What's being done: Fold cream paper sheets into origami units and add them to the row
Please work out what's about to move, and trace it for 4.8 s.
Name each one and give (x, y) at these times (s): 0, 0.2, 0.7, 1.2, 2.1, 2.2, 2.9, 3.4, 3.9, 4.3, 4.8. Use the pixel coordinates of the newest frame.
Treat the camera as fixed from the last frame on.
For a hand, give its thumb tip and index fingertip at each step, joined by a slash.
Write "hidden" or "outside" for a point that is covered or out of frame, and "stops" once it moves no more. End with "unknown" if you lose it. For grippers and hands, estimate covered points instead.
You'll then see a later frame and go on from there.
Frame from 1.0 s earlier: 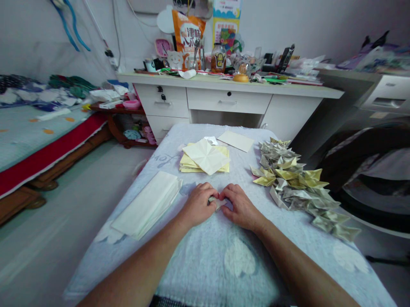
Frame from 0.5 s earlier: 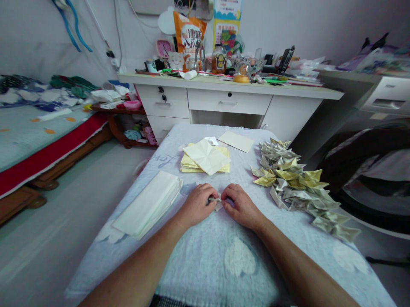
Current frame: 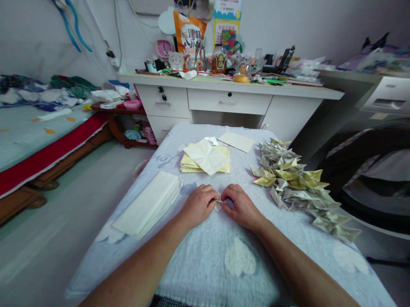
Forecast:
left hand: (216, 201)/(218, 204) (217, 201)/(218, 204) (216, 197)/(218, 199) (218, 199)/(217, 201) (219, 200)/(215, 204) (218, 200)/(214, 204) (218, 200)/(216, 204) (215, 197)/(214, 201) (214, 196)/(212, 199) stops

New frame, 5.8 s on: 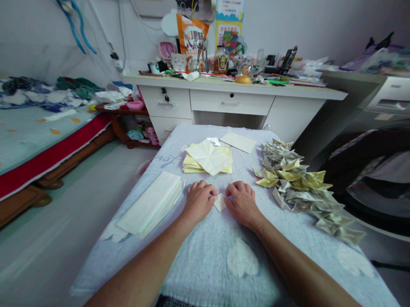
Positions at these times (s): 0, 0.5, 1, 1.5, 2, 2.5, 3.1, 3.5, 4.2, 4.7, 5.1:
small folded cream paper: (220, 202) (221, 202) (223, 198) (226, 191) (226, 197) (224, 203) (225, 206) (224, 202) stops
left hand: (215, 197)/(215, 196) (220, 199)/(220, 195) (223, 195)/(224, 190) (225, 192)/(219, 193) (224, 198)/(224, 200) (216, 202)/(220, 205) (220, 207)/(221, 209) (222, 203)/(220, 208) stops
right hand: (226, 199)/(227, 195) (229, 200)/(227, 197) (226, 194)/(226, 200) (223, 197)/(225, 196) (232, 200)/(229, 201) (230, 205)/(223, 203) (231, 205)/(226, 205) (227, 203)/(227, 203) stops

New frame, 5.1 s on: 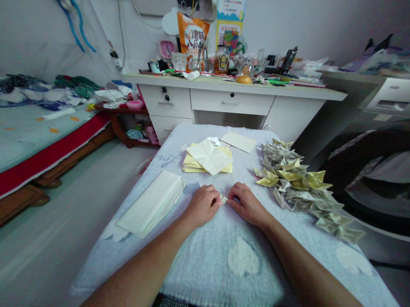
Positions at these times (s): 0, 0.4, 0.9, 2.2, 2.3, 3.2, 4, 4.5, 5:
left hand: (220, 201)/(218, 207) (221, 206)/(218, 208) (225, 209)/(220, 208) (222, 206)/(219, 207) (222, 206)/(219, 207) (222, 205)/(219, 207) (220, 201)/(217, 204) stops

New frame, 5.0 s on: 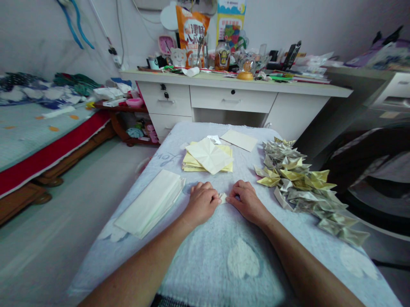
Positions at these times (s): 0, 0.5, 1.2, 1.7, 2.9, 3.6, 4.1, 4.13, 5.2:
small folded cream paper: (222, 198) (222, 197) (222, 197) (223, 198) (226, 204) (226, 198) (224, 190) (224, 190) (225, 193)
left hand: (220, 199)/(217, 204) (219, 200)/(216, 203) (221, 200)/(216, 199) (220, 201)/(216, 199) (221, 199)/(224, 202) (217, 191)/(215, 193) (211, 183)/(206, 184) (211, 182)/(206, 184) (218, 190)/(218, 190)
right hand: (227, 198)/(230, 200) (226, 195)/(231, 199) (224, 197)/(230, 198) (228, 197)/(231, 195) (226, 197)/(224, 201) (240, 196)/(233, 199) (238, 187)/(237, 191) (238, 188)/(237, 191) (233, 192)/(230, 191)

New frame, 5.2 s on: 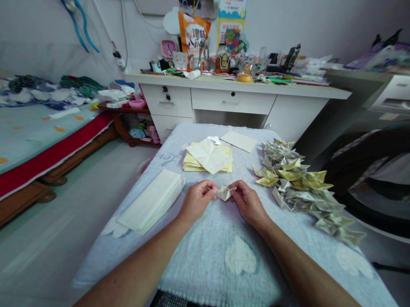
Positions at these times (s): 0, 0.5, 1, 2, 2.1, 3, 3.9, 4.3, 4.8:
small folded cream paper: (224, 193) (223, 190) (225, 192) (222, 194) (222, 193) (222, 195) (221, 195) (222, 197) (222, 201)
left hand: (217, 189)/(217, 190) (216, 185)/(215, 188) (220, 195)/(224, 186) (221, 196)/(223, 188) (220, 195)/(222, 188) (216, 196)/(222, 196) (217, 194)/(219, 187) (219, 191)/(224, 192) (220, 195)/(223, 195)
right hand: (231, 191)/(229, 191) (232, 189)/(230, 189) (233, 189)/(231, 190) (230, 195)/(228, 191) (230, 194)/(229, 192) (233, 194)/(229, 195) (227, 195)/(224, 197) stops

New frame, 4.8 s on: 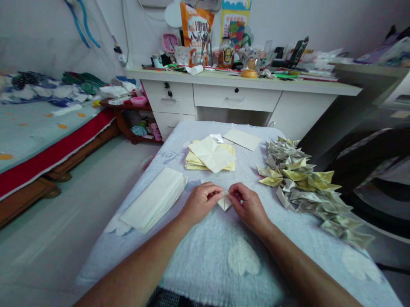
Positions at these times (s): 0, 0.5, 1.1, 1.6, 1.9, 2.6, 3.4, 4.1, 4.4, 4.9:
left hand: (223, 195)/(226, 195) (222, 190)/(220, 191) (225, 196)/(224, 192) (226, 198)/(224, 198) (227, 201)/(224, 201) (231, 204)/(225, 203) (226, 199)/(226, 197) (231, 207)/(224, 199) (231, 206)/(223, 199) (228, 199)/(224, 192)

